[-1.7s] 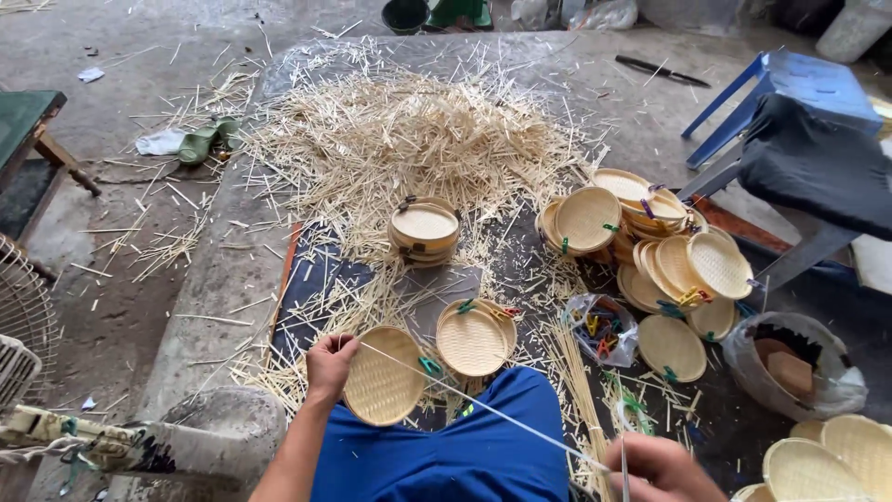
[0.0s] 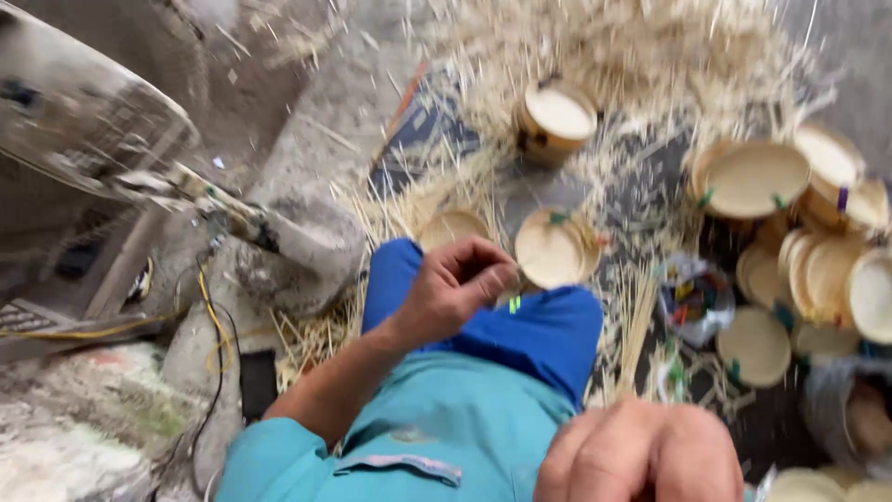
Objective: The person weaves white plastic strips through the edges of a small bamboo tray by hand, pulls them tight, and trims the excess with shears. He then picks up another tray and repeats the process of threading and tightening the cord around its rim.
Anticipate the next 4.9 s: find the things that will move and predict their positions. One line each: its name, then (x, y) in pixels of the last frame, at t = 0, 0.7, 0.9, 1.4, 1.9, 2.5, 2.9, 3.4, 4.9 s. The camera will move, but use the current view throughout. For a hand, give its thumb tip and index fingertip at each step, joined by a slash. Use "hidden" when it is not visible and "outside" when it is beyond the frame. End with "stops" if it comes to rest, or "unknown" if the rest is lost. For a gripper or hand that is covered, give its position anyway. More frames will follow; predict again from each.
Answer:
thin white plastic strip: (527, 296) (529, 270) (529, 272) (518, 274) (515, 279) (521, 277) (518, 278) (519, 278) (532, 292)
left hand: (506, 278)/(510, 271) (506, 283)/(503, 281) (505, 286)/(501, 283) (500, 282)/(497, 283) (499, 286)/(497, 287) (504, 288)/(500, 290) (502, 286)/(499, 289) (502, 286)/(498, 289) (525, 297)/(525, 296)
right hand: (706, 471)/(669, 501) (571, 257)/(559, 256) (570, 258)/(558, 256) (540, 266)/(530, 266) (525, 279)/(518, 282) (548, 266)/(538, 268) (548, 269)/(538, 271) (550, 274)/(539, 272) (557, 284)/(549, 288)

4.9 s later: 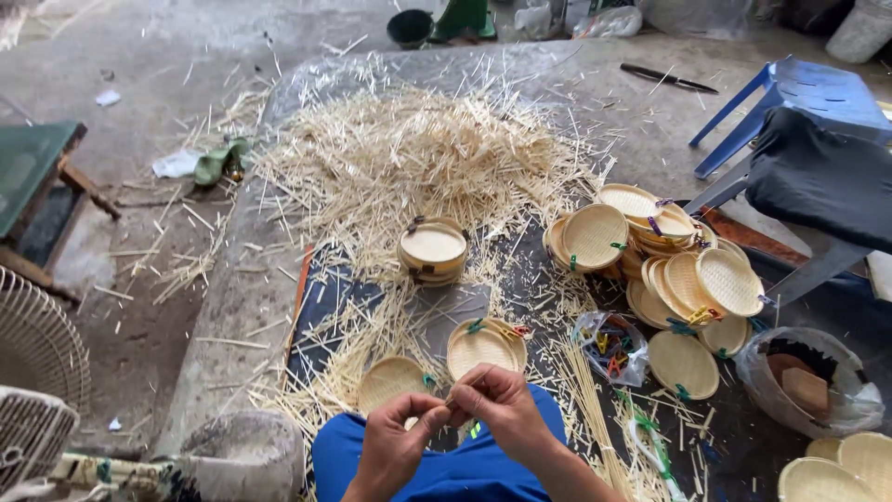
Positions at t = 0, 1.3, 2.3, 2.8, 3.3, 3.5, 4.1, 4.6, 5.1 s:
small round bamboo tray with green clip: (393, 383) (393, 383) (422, 465) (438, 489) (441, 494) (439, 498) (399, 472) (345, 458) (346, 438)
thin white plastic strip: (446, 406) (492, 441) (530, 453) (540, 457) (413, 431) (417, 435) (452, 458) (465, 418) (517, 416)
left hand: (444, 413)/(444, 412) (338, 387)/(324, 378) (415, 439)/(414, 413) (430, 438)/(423, 396) (437, 448)/(443, 430) (437, 449)/(440, 436) (382, 427)/(384, 418) (298, 424)/(300, 411) (293, 414)/(293, 403)
right hand: (461, 389)/(457, 395) (572, 460)/(574, 460) (428, 423)/(423, 433) (448, 428)/(438, 433) (447, 443)/(440, 446) (447, 446)/(440, 451) (519, 495)/(510, 489) (614, 423)/(618, 419) (729, 449)/(728, 450)

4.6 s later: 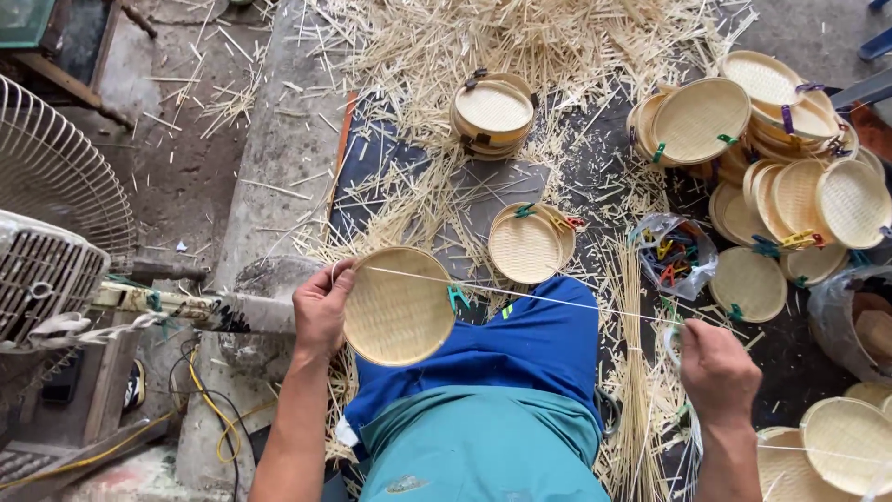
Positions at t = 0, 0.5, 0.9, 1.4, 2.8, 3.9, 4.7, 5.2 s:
small round bamboo tray with green clip: (397, 305) (400, 289) (470, 328) (474, 337) (468, 345) (451, 317) (395, 270) (468, 328)
thin white plastic strip: (519, 294) (574, 299) (552, 350) (555, 322) (500, 335) (481, 317) (706, 460) (464, 281)
left hand: (353, 274)/(355, 262) (348, 265)/(348, 255) (456, 311)/(459, 293) (465, 322)/(469, 300) (468, 325)/(474, 311) (463, 284)/(467, 274) (383, 235)/(385, 230) (478, 283)/(470, 278)
right hand: (682, 326)/(689, 322) (804, 366)/(800, 366) (743, 322)/(696, 296) (498, 277)/(500, 273) (486, 303)/(486, 288) (472, 299)/(470, 293) outside (493, 242)/(498, 231)

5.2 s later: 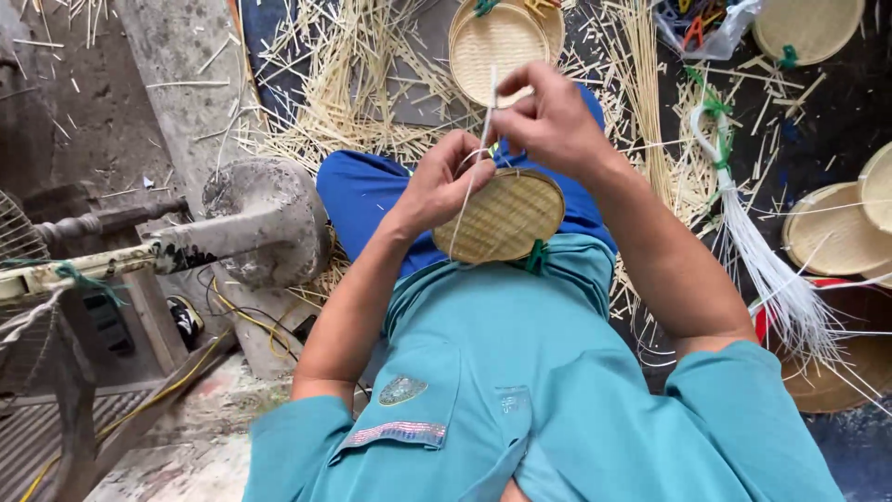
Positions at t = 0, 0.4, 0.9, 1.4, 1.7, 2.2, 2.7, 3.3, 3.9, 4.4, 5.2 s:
small round bamboo tray with green clip: (499, 216) (499, 219) (499, 213) (487, 216) (495, 216) (506, 215) (503, 223) (507, 209) (511, 214) (512, 216) (528, 238)
thin white plastic strip: (474, 174) (428, 177) (533, 159) (440, 197) (451, 201) (440, 198) (459, 215) (475, 221) (491, 228) (492, 228) (524, 202)
left hand: (492, 172)/(482, 166) (494, 176)/(484, 176) (491, 167)/(493, 152) (484, 169)/(489, 158) (492, 170)/(494, 156) (487, 166)/(491, 156) (485, 169)/(489, 160) (492, 159)/(497, 157) (493, 163)/(500, 158) (502, 165)/(502, 159) (526, 174)/(527, 168)
right hand: (497, 113)/(502, 94) (494, 121)/(498, 106) (610, 88)/(597, 79) (506, 164)/(516, 161) (511, 155)/(524, 156) (519, 148)/(523, 146) (506, 183)/(519, 175) (530, 153)/(522, 142) (522, 155)/(524, 150) (522, 157)/(525, 155) (542, 179)/(538, 171)

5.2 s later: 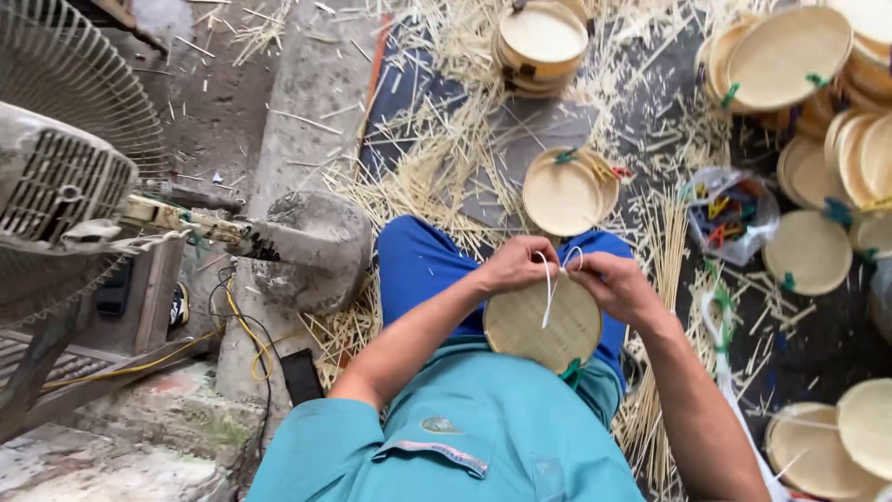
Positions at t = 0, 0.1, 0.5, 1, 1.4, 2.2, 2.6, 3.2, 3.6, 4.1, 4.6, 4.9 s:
small round bamboo tray with green clip: (542, 322) (543, 322) (546, 325) (543, 325) (529, 328) (528, 319) (535, 317) (544, 317) (540, 309) (539, 311) (530, 288) (528, 285)
thin white plastic strip: (548, 290) (543, 295) (565, 305) (555, 309) (529, 304) (576, 273) (549, 270) (567, 248) (594, 267) (566, 264) (559, 228) (534, 216)
left hand: (555, 269)/(555, 265) (557, 271)/(558, 267) (563, 278)/(566, 270) (548, 277)/(562, 267) (542, 272)/(548, 265) (538, 273)/(539, 263) (544, 279)/(535, 246) (552, 279)/(558, 268) (540, 272)/(544, 261) (542, 277)/(545, 267) (517, 251)/(532, 237) (507, 244)/(514, 238)
right hand: (572, 275)/(570, 268) (568, 271)/(568, 265) (569, 260)/(574, 268) (570, 266)/(576, 261) (542, 285)/(546, 282) (556, 271)/(553, 259) (552, 260)/(551, 260) (578, 266)/(577, 272) (748, 206)/(740, 199) (583, 258)/(587, 261) (600, 241)/(602, 227) (561, 243)/(554, 240)

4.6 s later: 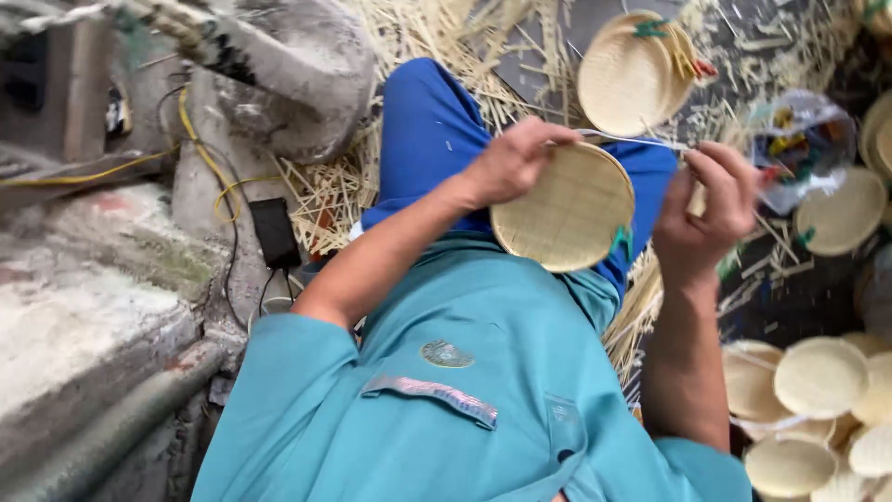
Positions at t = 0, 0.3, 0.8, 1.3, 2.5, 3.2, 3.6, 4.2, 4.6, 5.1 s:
small round bamboo tray with green clip: (562, 205) (559, 201) (546, 214) (547, 212) (540, 215) (548, 218) (555, 240) (556, 254) stops
thin white plastic strip: (630, 139) (589, 118) (572, 134) (578, 129) (580, 142) (670, 227) (620, 204) (571, 172) (577, 177) (576, 176)
left hand: (557, 159)/(580, 144) (548, 148)/(557, 142) (542, 158)/(551, 156) (546, 156)/(553, 153) (557, 162)/(554, 161) (540, 148)/(531, 149) (562, 186)/(559, 168) (564, 204)/(561, 196) stops
right hand: (677, 165)/(687, 148) (611, 158)/(603, 153) (594, 158)/(610, 159) (589, 165)/(586, 161) (601, 147)/(600, 139) (768, 290)/(769, 288) (686, 283)/(682, 289) (601, 154)/(603, 154) (618, 148)/(614, 154) (617, 149)/(611, 156)

